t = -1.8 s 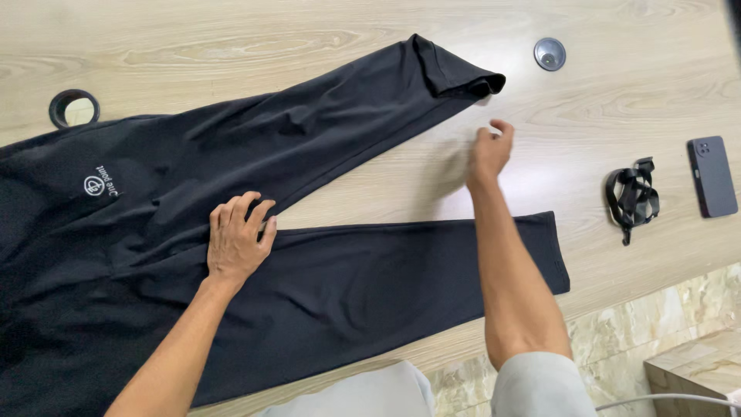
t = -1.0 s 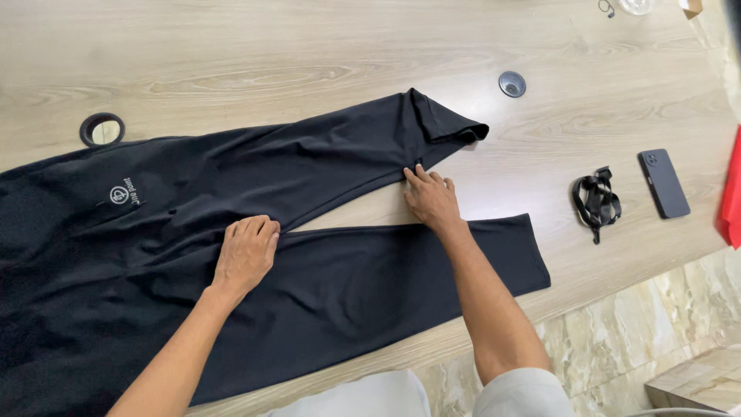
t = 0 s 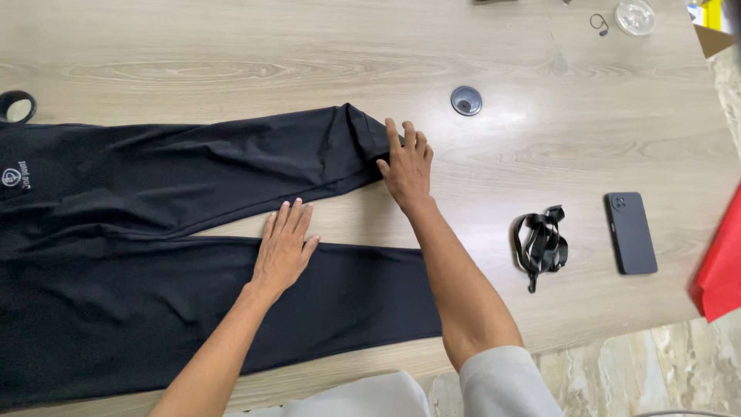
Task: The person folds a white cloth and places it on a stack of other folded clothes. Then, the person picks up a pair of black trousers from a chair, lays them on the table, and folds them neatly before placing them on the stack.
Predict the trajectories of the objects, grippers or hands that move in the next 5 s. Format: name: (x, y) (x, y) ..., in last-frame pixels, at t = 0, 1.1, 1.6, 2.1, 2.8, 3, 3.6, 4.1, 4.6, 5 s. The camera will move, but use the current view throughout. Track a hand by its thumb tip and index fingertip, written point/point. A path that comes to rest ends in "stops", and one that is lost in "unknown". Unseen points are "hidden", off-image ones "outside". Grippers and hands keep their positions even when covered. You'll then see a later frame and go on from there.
black trousers: (139, 246) (146, 240) (151, 233) (163, 232) (174, 225) (161, 233) stops
left hand: (316, 236)/(306, 205) (326, 239)/(317, 209) (264, 185)/(267, 173) (175, 138)/(176, 116) (176, 117)/(174, 98) (293, 159)/(284, 127) (318, 208)/(321, 176) (247, 149)/(232, 122) (293, 166)/(286, 136) (301, 180)/(291, 149)
right hand: (379, 164)/(388, 125) (374, 160)/(384, 127) (390, 141)/(396, 122) (405, 134)/(411, 128) (415, 118)/(416, 104) (336, 153)/(338, 123) (392, 148)/(413, 125) (369, 148)/(381, 120) (367, 163)/(377, 133) (414, 162)/(431, 140)

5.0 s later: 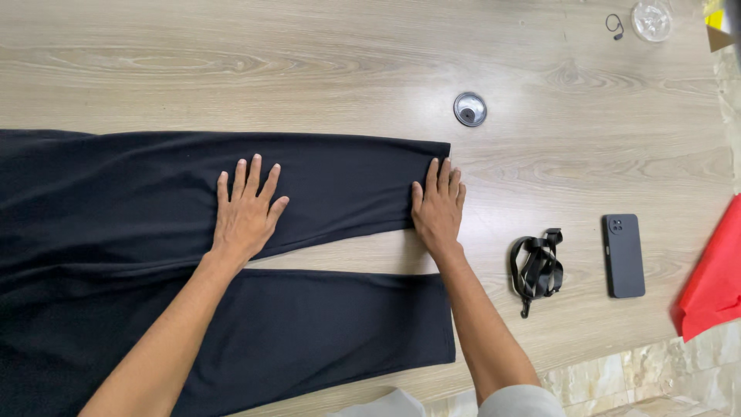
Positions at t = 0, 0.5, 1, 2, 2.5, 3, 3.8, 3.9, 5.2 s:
left hand: (286, 201)/(276, 165) (317, 233)/(316, 195) (273, 223)/(250, 186) (271, 222)/(248, 184) (274, 229)/(255, 194) (148, 303)/(151, 286) outside outside outside
right hand: (412, 183)/(433, 158) (396, 193)/(411, 164) (313, 182)/(325, 151) (320, 186)/(323, 152) (396, 211)/(409, 181) (444, 216)/(465, 202) (401, 326)/(425, 321) (400, 319)/(413, 313) (463, 337)/(469, 341)

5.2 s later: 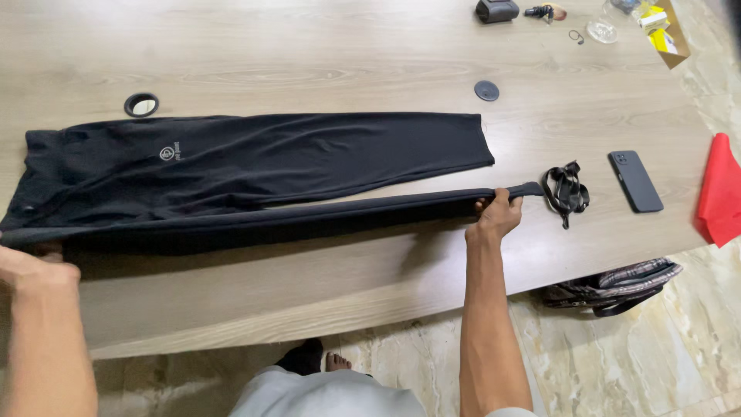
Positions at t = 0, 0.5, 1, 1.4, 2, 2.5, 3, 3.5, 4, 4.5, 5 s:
black trousers: (249, 185) (236, 170) (234, 153) (246, 171) (267, 202) (270, 213) (271, 204) (278, 191) (299, 185) (313, 173) (315, 185)
left hand: (11, 221)/(21, 214) (45, 142)/(36, 148) (118, 135)/(99, 124) (152, 165)/(125, 152) (135, 188)/(128, 170) (132, 215)/(124, 198) (101, 189)/(99, 181) (122, 178)/(115, 164) (281, 173)/(280, 157) (372, 143)/(373, 127) (376, 141)/(373, 139)
right hand: (498, 191)/(503, 190) (471, 131)/(485, 136) (400, 132)/(416, 120) (412, 152)/(430, 141) (425, 163)/(433, 146) (399, 163)/(401, 156) (427, 155)/(429, 150) (444, 146)/(445, 136) (493, 155)/(499, 146) (495, 134)/(495, 132) (506, 130)/(504, 129)

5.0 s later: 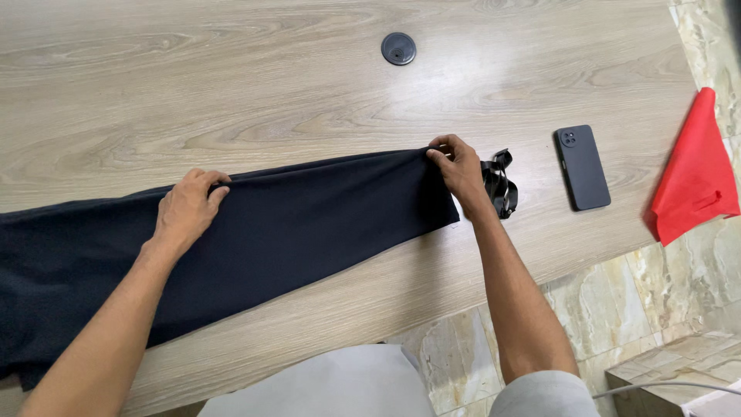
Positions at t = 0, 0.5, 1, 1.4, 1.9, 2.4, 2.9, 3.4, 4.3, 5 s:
black trousers: (145, 261) (159, 254) (159, 254) (159, 254) (159, 254) (164, 256) (141, 263) (133, 253) (127, 245) (125, 242)
left hand: (226, 190)/(225, 183) (304, 219)/(296, 189) (316, 227)/(303, 192) (316, 225)/(304, 192) (310, 230)/(299, 196) (315, 227)/(303, 192) (256, 224)/(248, 200) (273, 233)/(263, 223) (281, 238)/(261, 222) (341, 259)/(340, 249)
right hand: (430, 153)/(429, 149) (372, 188)/(373, 162) (415, 178)/(431, 147) (351, 205)/(352, 170) (422, 175)/(450, 153) (431, 188)/(439, 183) (366, 199)/(376, 166) (318, 219)/(321, 190) (341, 210)/(362, 182) (332, 177)/(339, 186)

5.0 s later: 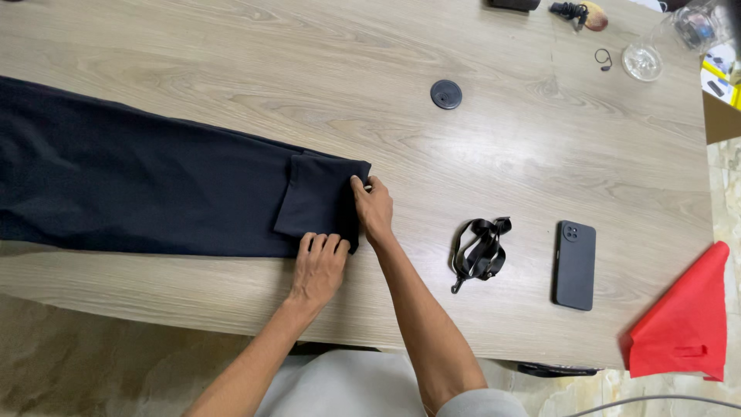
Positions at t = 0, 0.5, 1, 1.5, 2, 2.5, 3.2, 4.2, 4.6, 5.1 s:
black trousers: (156, 185) (203, 207) (157, 205) (156, 194) (134, 210) (156, 218) (156, 218) (202, 209) (174, 213) (157, 211)
left hand: (342, 253)/(344, 243) (378, 245)/(378, 232) (242, 221)/(255, 208) (169, 205)/(168, 198) (193, 191)/(208, 168) (144, 186)/(168, 176) (149, 193)/(145, 186) (263, 211)/(253, 179) (214, 186)/(242, 183) (84, 188)/(89, 153)
right hand: (355, 176)/(358, 187) (410, 181)/(407, 196) (275, 126)/(291, 116) (271, 187)/(276, 178) (302, 221)/(314, 209) (307, 219)/(323, 212) (283, 215)/(300, 219) (371, 217)/(374, 222) (302, 186)/(319, 174) (235, 208)/(232, 203)

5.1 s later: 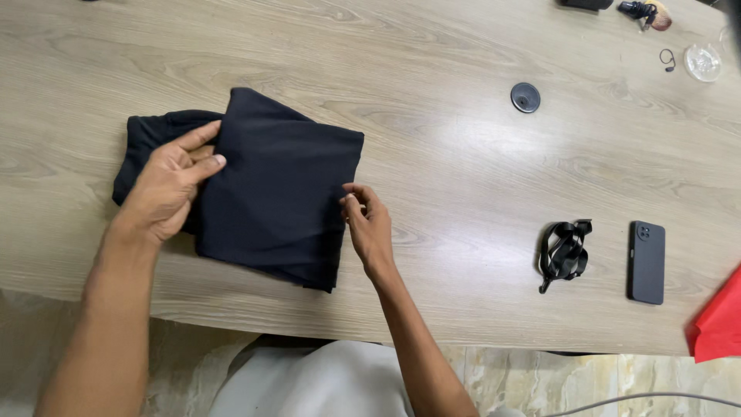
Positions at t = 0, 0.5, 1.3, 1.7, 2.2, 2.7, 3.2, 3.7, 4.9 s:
black trousers: (255, 191) (239, 192) (232, 194) (225, 202) (224, 204) (224, 197) stops
left hand: (222, 161)/(221, 128) (180, 174)/(176, 166) (155, 159)/(149, 160) (180, 109)/(171, 110) (149, 120)/(136, 100) (201, 173)/(172, 131) (216, 195)/(203, 162) (181, 193)/(135, 161) (321, 212)/(316, 178)
right hand: (349, 196)/(341, 190) (315, 227)/(334, 205) (309, 228)/(330, 204) (267, 275)/(283, 230) (268, 262)/(282, 226) (248, 170)/(268, 131) (224, 219)/(243, 182) (273, 248)/(290, 213) (349, 216)/(360, 186)

